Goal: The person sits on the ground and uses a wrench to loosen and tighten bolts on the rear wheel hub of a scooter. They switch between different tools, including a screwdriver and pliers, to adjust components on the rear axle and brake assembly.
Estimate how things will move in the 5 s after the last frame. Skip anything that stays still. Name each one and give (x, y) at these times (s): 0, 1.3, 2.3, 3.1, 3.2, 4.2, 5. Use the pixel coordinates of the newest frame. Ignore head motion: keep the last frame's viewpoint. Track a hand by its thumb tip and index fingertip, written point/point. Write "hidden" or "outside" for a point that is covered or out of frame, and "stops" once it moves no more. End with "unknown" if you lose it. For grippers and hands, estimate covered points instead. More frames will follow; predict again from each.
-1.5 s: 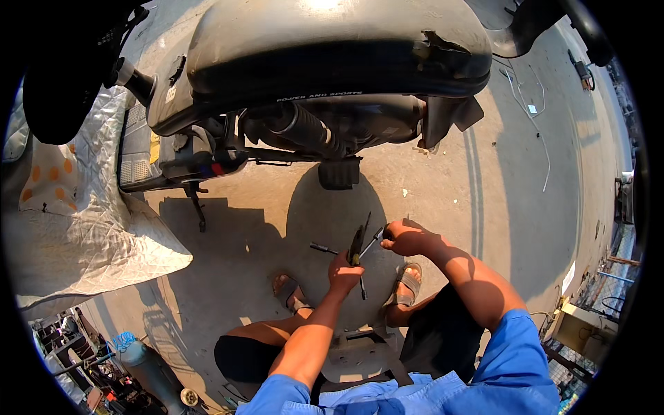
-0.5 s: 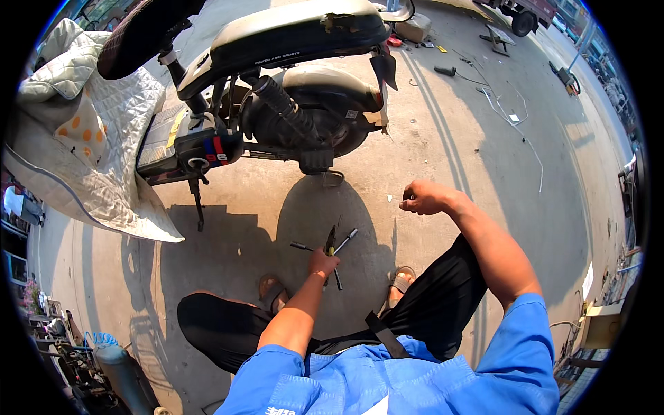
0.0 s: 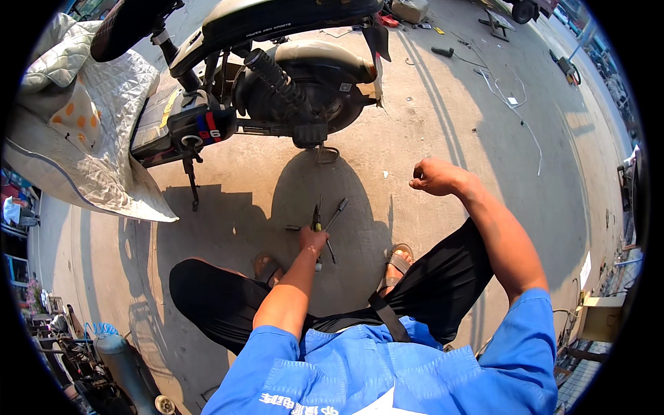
Y-shaped socket wrench: (324, 230) (340, 210) stops
pliers with yellow-black handles: (316, 222) (304, 228) hidden hidden hidden hidden (310, 254)
long screwdriver: (320, 215) (325, 205) (325, 198) (324, 195) stops
left hand: (325, 234)/(318, 233) (315, 240)/(305, 240) (311, 191)/(313, 191) (320, 189)/(322, 187) stops
right hand: (412, 183)/(421, 182) (323, 226)/(330, 234) (320, 220)/(323, 228) (320, 221)/(322, 229) (320, 221)/(323, 230) (321, 221)/(321, 226) (315, 219)/(318, 226)

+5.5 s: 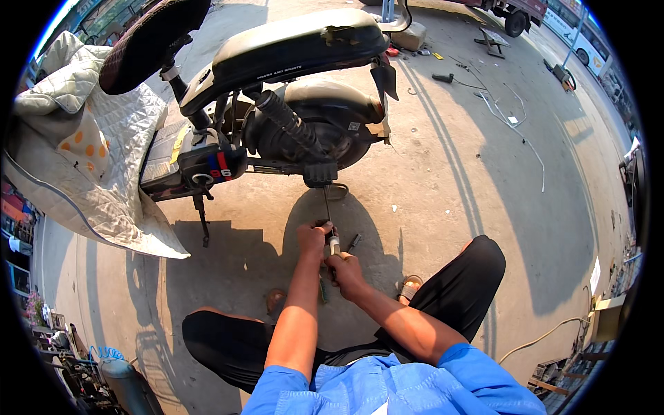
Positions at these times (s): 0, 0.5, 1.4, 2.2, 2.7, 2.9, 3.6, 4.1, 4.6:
right hand: (330, 257)/(332, 263) (325, 258)/(330, 265) (324, 259)/(328, 265) (326, 275)/(335, 266) (325, 274)/(333, 271) (327, 277)/(334, 273) (326, 275)/(332, 273) stops

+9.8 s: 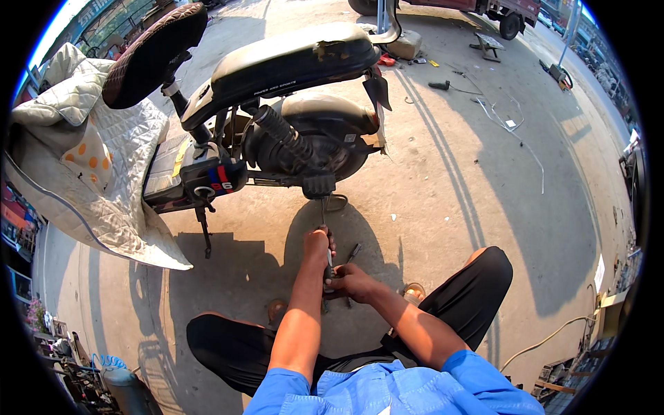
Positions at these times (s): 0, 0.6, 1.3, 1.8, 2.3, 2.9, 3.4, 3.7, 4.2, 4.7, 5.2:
left hand: (325, 225)/(328, 234) (326, 225)/(329, 234) (325, 224)/(329, 234) (324, 223)/(329, 233) (325, 223)/(330, 232) (325, 222)/(331, 231) (324, 222)/(331, 232) (323, 223)/(329, 232) (323, 224)/(330, 230) (312, 250)/(308, 257) (323, 269)/(323, 275)
right hand: (325, 280)/(325, 282) (327, 287)/(329, 282) (325, 283)/(324, 280) (326, 281)/(323, 280) (325, 278)/(326, 282) (325, 282)/(331, 284) (327, 282)/(324, 278) (328, 287)/(333, 284) (324, 286)/(328, 284) (323, 256)/(320, 261) (324, 254)/(321, 258)

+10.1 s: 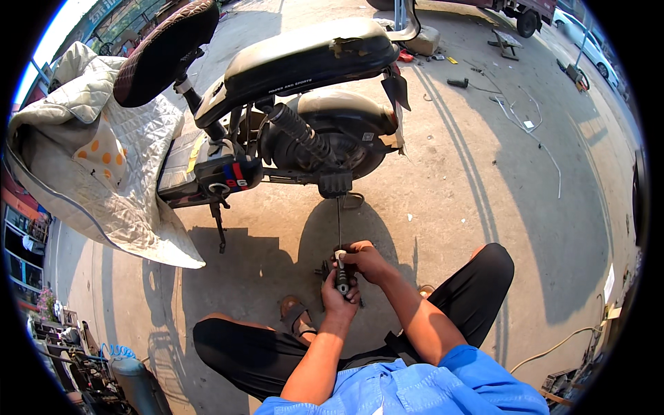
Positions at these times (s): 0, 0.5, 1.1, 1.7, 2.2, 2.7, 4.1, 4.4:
black ribbed plastic axle cover: (335, 185) (335, 185) (335, 185) (335, 185) (335, 185) (335, 185) (332, 183) (329, 197)
left hand: (334, 269)/(346, 271) (335, 270)/(345, 270) (333, 270)/(345, 269) (335, 270)/(344, 268) (336, 270)/(347, 268) (338, 271)/(351, 268) (324, 187)/(330, 188) (319, 202)/(325, 201)
right hand: (338, 258)/(337, 255) (338, 261)/(340, 255) (339, 260)/(344, 253) (338, 254)/(339, 255) (338, 257)/(340, 255) (339, 257)/(343, 253) (388, 240)/(393, 240) (388, 235)/(392, 235)

